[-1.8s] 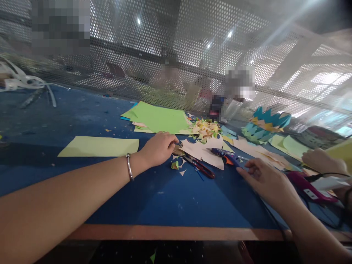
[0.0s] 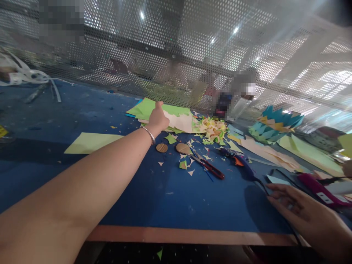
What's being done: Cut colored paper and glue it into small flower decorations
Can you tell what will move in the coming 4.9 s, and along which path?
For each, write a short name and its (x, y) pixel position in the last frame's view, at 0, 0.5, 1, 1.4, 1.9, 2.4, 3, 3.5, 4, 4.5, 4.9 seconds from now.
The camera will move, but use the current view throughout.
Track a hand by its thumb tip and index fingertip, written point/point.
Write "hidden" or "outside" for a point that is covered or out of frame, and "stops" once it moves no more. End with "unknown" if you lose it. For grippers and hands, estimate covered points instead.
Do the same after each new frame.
dark red thread snips: (208, 166) (208, 166) (203, 160) (213, 155) (213, 155) (215, 149) (207, 145) (210, 146) (213, 140) (215, 135) (209, 134)
green paper scrap: (171, 139) (171, 139) (171, 139) (171, 139) (171, 139) (171, 139) (170, 136) (170, 137) (178, 129) (188, 134) (188, 127)
left hand: (164, 121)/(162, 103) (163, 123)/(161, 110) (163, 123)/(164, 118) (170, 116)/(173, 110) (192, 154)/(187, 154) (196, 168)/(188, 166) (174, 138)/(170, 134) (176, 142)/(165, 134) (181, 131)/(178, 133) (192, 138)/(187, 141) (193, 130)/(187, 135)

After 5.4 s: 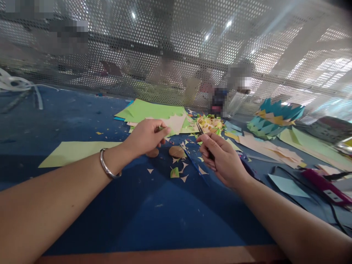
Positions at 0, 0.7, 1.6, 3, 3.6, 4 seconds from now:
dark red thread snips: (203, 137) (211, 137) (193, 150) (194, 147) (203, 145) (196, 145)
long yellow-green paper sheet: (83, 153) (83, 153) (83, 153) (138, 193) (157, 188) (154, 180)
small folded green-yellow paper piece: (175, 172) (175, 172) (177, 142) hidden hidden hidden
left hand: (172, 132)/(168, 138) (180, 158)/(181, 148) (178, 144)/(175, 144) (175, 148)/(165, 150) (193, 159)/(189, 154) (186, 147)/(186, 146)
right hand: (202, 135)/(201, 144) (210, 131)/(209, 140) (188, 154)/(194, 155) (190, 151)/(192, 154) (194, 150)/(198, 154) (195, 149)/(198, 157)

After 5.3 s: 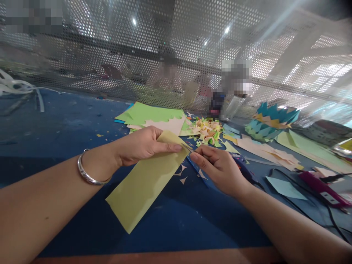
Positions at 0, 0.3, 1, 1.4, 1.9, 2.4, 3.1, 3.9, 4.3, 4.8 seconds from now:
long yellow-green paper sheet: (149, 180) (148, 185) (148, 188) (147, 193) (150, 193) (149, 193) (147, 196) (148, 200) (151, 203) (150, 208)
left hand: (185, 150)/(183, 154) (186, 152)/(184, 157) (188, 155)/(186, 160) (189, 157)/(187, 163) (184, 151)/(185, 156) (186, 153)/(185, 158) (185, 156)/(185, 160) (184, 154)/(180, 161) (185, 157)/(180, 163) (187, 158)/(183, 164)

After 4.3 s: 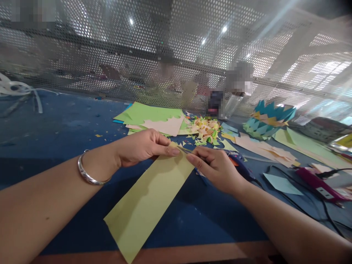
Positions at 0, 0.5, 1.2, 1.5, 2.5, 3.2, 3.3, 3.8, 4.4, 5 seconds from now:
dark red thread snips: (187, 151) (186, 152) (186, 152) (186, 153) (190, 149) (193, 144) (192, 145) (190, 153) (184, 174) (189, 183)
long yellow-green paper sheet: (151, 199) (147, 205) (146, 206) (146, 205) (106, 164) (111, 154) stops
thin yellow-green paper strip: hidden hidden hidden hidden (186, 169) (186, 169) (186, 169) (183, 129) (180, 127) (180, 144)
left hand: (183, 155)/(178, 161) (185, 156)/(182, 162) (185, 159)/(180, 165) (185, 161)/(176, 167) (144, 133)/(146, 135) (178, 164)/(178, 161) (178, 165)/(178, 164) (178, 136)/(175, 137) (182, 135)/(179, 139) (189, 151)/(186, 160)
right hand: (187, 156)/(197, 169) (187, 156)/(197, 169) (187, 157)/(198, 170) (186, 158)/(196, 170) (190, 151)/(200, 163) (190, 149)/(199, 160) (191, 149)/(198, 159) (186, 156)/(198, 164) (180, 176)/(184, 178) (192, 163)/(184, 162)

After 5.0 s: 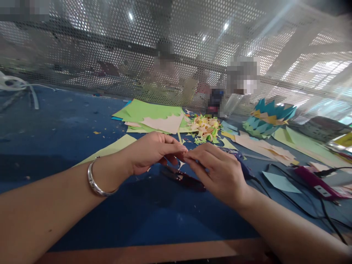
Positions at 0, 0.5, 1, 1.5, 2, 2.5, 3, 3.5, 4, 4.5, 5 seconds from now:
thin yellow-green paper strip: (180, 141) (183, 154) (183, 159) (186, 156) (186, 154) (188, 149) (187, 151) (188, 154) (186, 150) (186, 140) (186, 138)
left hand: (188, 149)/(185, 158) (187, 163)/(184, 176) (185, 160)/(187, 170) (190, 166)/(192, 161) (190, 163)/(189, 161) (194, 157)/(188, 156) (191, 159)/(190, 158) (190, 162)/(188, 152) (187, 156)/(185, 148) (193, 145)/(185, 141) (192, 142)/(185, 138)
right hand: (191, 160)/(184, 160) (187, 155)/(186, 157) (189, 159)/(189, 159) (189, 155)/(192, 154) (189, 154)/(192, 152) (189, 152)/(192, 147) (189, 151)/(189, 152) (190, 150)/(192, 155) (189, 149)/(192, 153) (185, 151)/(187, 153) (185, 150)/(188, 155)

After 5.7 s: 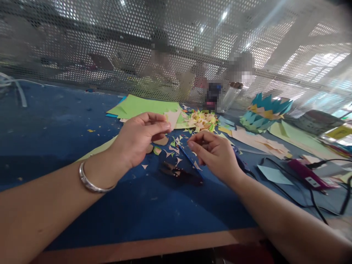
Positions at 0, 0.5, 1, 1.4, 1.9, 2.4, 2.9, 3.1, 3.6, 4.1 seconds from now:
thin yellow-green paper strip: (169, 120) (169, 125) (172, 126) (173, 130) (183, 142) (187, 144) (188, 148) (188, 150) (182, 151) (182, 155)
thin blue stick tool: (189, 159) (189, 159) (193, 154) (206, 137) (204, 132) (203, 132) (209, 131) (208, 132) (208, 139) (206, 144)
left hand: (174, 124)/(167, 122) (172, 130)/(169, 126) (176, 134)/(172, 129) (178, 137)/(174, 134) (195, 148)/(185, 143) (186, 133)/(187, 142) (191, 137)/(188, 148) (192, 140)/(190, 149) (189, 142)/(185, 154) (190, 149)/(186, 153)
right hand: (188, 143)/(189, 146) (195, 161)/(193, 163) (197, 161)/(200, 161) (203, 142)/(203, 140) (202, 130)/(206, 133) (203, 130)/(208, 131) (204, 131)/(208, 133) (203, 131)/(208, 133) (201, 132)/(202, 146) (194, 140)/(199, 151)

